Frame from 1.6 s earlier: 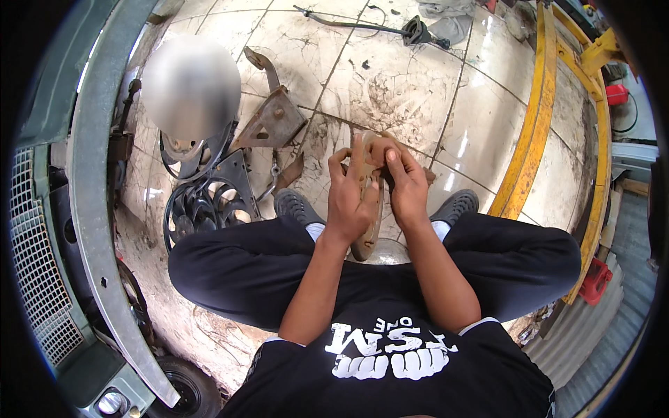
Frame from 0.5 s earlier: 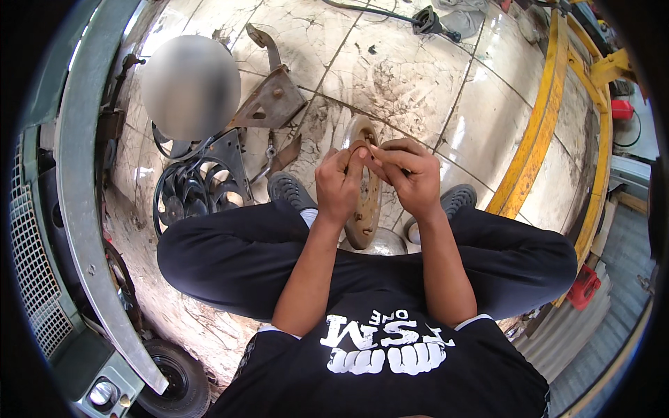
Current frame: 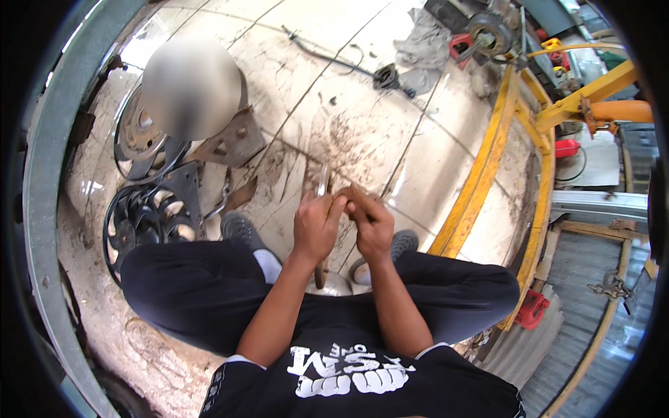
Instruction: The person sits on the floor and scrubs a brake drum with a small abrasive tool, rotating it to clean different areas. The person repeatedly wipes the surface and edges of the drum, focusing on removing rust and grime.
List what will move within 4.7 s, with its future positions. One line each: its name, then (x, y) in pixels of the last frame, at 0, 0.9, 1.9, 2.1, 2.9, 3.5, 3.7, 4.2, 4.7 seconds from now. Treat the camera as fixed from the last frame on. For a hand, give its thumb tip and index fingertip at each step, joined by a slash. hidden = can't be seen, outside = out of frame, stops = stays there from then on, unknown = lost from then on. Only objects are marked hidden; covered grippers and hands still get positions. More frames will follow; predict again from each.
folded brown sandpaper piece: (344, 194) (341, 207) (333, 201) (329, 206) (328, 205) (328, 203) (328, 207) (319, 202) (299, 216)
left hand: (342, 197)/(341, 205) (342, 199)/(339, 214) (329, 202)/(323, 201) (330, 201)/(322, 202) (324, 220)/(323, 207) (327, 223)/(328, 206) (321, 208)/(321, 184) (284, 194)/(301, 195) (281, 201)/(304, 199)
right hand: (349, 206)/(349, 190) (349, 220)/(343, 202) (337, 208)/(335, 199) (336, 203)/(330, 208) (335, 204)/(333, 201) (333, 199)/(321, 211) (333, 203)/(322, 208) (312, 204)/(314, 195) (300, 215)/(298, 207)

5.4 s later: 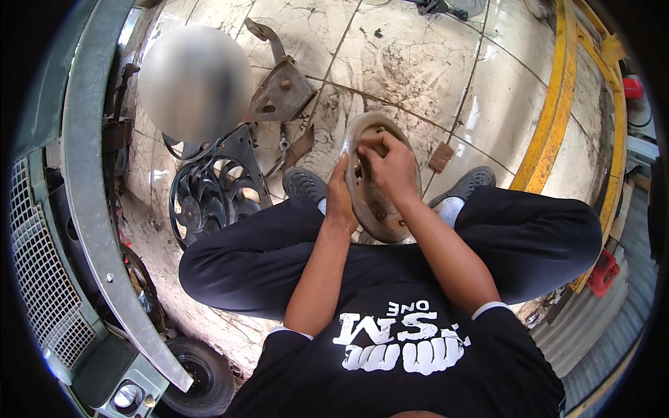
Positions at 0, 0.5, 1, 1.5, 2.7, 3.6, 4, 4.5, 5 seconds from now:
rusty round brake drum plate: (380, 179) (382, 179) (380, 179) (382, 178) (387, 170) (386, 171) (387, 160) stops
folded brown sandpaper piece: (366, 146) (374, 141) (370, 145) (367, 159) (376, 165) (420, 103) (417, 107) (393, 125) (385, 130)
left hand: (342, 156)/(367, 151) (348, 157)/(372, 153) (347, 158)/(370, 152) (344, 158)/(365, 152) (349, 144)/(373, 142) (388, 165)/(387, 141) (390, 140)/(380, 118) (386, 130)/(383, 109) (384, 130)/(384, 129)
right hand: (365, 148)/(368, 141) (371, 144)/(372, 137) (369, 148)/(371, 140) (365, 156)/(365, 149) (375, 169)/(373, 158) (430, 108)/(432, 100) (426, 112)/(422, 105) (399, 128)/(400, 124) (394, 138)/(393, 133)

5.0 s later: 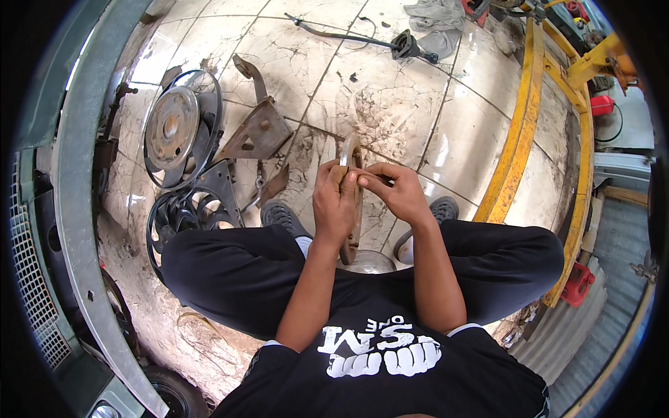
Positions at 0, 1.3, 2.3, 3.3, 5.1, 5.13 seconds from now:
rusty round brake drum plate: (352, 201) (355, 205) (353, 204) (343, 208) (334, 206) (335, 206)
folded brown sandpaper piece: (354, 172) (367, 180) (363, 175) (348, 186) (326, 240) (327, 241)
left hand: (354, 172)/(354, 171) (360, 178)/(354, 176) (361, 178)/(357, 175) (315, 181)/(340, 175) (298, 188)/(326, 180) (297, 187)/(325, 179)
right hand: (363, 179)/(362, 175) (370, 186)/(365, 174) (371, 186)/(367, 175) (339, 186)/(342, 180) (325, 237)/(326, 233) (323, 242)/(324, 237)

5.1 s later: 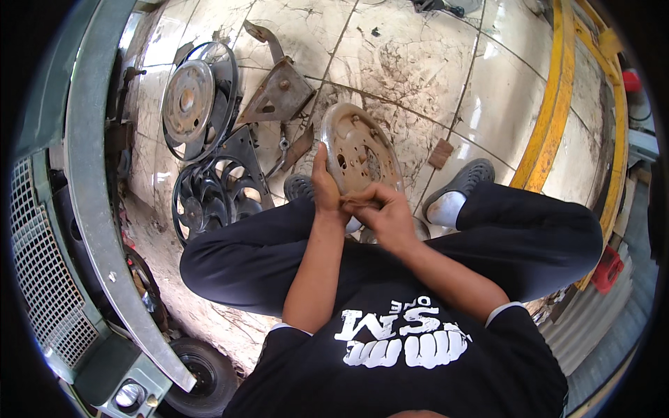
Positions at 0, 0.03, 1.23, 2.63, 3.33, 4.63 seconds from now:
folded brown sandpaper piece: (353, 202) (354, 203) (365, 159) (352, 175) (356, 177) (381, 148)
left hand: (321, 146)/(351, 137) (320, 146)/(350, 136) (306, 151)/(332, 138) (310, 150)/(346, 145) (317, 149)/(351, 145) (318, 147)/(348, 137)
right hand: (352, 198)/(353, 193) (350, 204)/(350, 198) (361, 158)/(364, 143) (340, 177)/(349, 169) (350, 179)/(360, 170) (372, 148)/(381, 141)

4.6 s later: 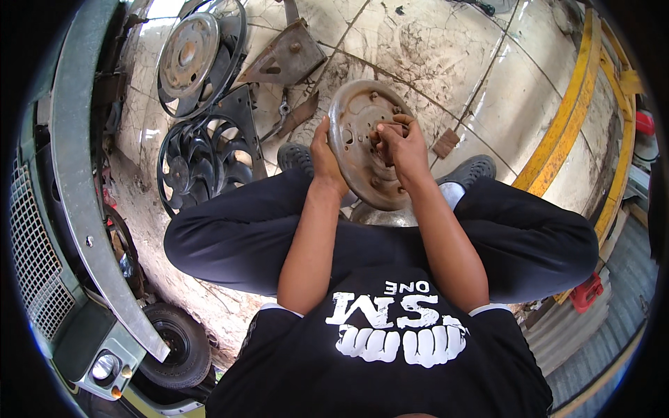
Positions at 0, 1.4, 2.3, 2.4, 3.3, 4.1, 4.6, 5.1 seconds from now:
rusty round brake drum plate: (373, 144) (377, 141) (380, 143) (380, 143) (384, 142) stops
folded brown sandpaper piece: (389, 127) (358, 145) (374, 144) (375, 142) (363, 154) (365, 158) (361, 142) (366, 159)
left hand: (325, 116)/(357, 111) (324, 115)/(354, 111) (334, 115)/(365, 107) (334, 115)/(365, 108) (333, 121)/(360, 114) (334, 123)/(362, 118) (335, 126)/(362, 120) (332, 121)/(363, 115)
right hand: (380, 126)/(390, 121) (355, 151)/(359, 138) (367, 145)/(374, 142) (371, 144)/(376, 142) (364, 159)/(360, 150) (364, 159)/(359, 151) (358, 147)/(357, 141) (364, 163)/(361, 158)

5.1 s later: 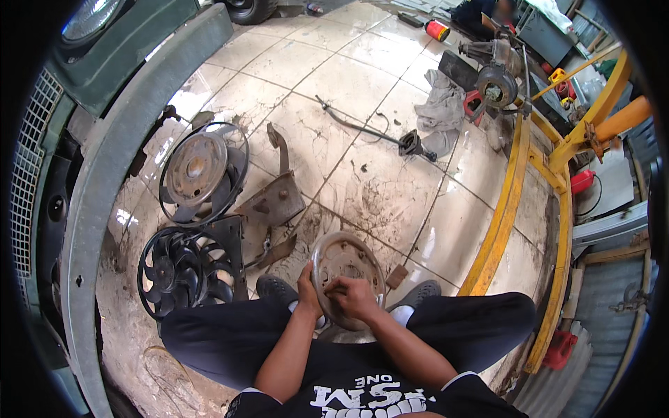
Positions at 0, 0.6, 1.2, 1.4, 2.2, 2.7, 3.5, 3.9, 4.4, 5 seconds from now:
folded brown sandpaper piece: (333, 289) (344, 272) (333, 276) (331, 280) (332, 264) (330, 268) (351, 256) (355, 256) (351, 249) (360, 242)
left hand: (309, 259)/(332, 256) (311, 263)/(332, 260) (306, 260)/(329, 257) (305, 260)/(327, 257) (312, 261)/(334, 260) (311, 264)/(331, 263) (311, 267)/(334, 265) (320, 268)/(342, 268) (335, 265)/(353, 268) (349, 275)/(359, 266)
right hand: (332, 293)/(329, 288) (338, 274)/(343, 268) (330, 278)/(333, 271) (328, 282)/(331, 275) (327, 267)/(329, 264) (327, 268)/(329, 265) (346, 259)/(350, 248) (349, 258)/(352, 251) (349, 252)/(354, 245) (358, 246)/(357, 242)

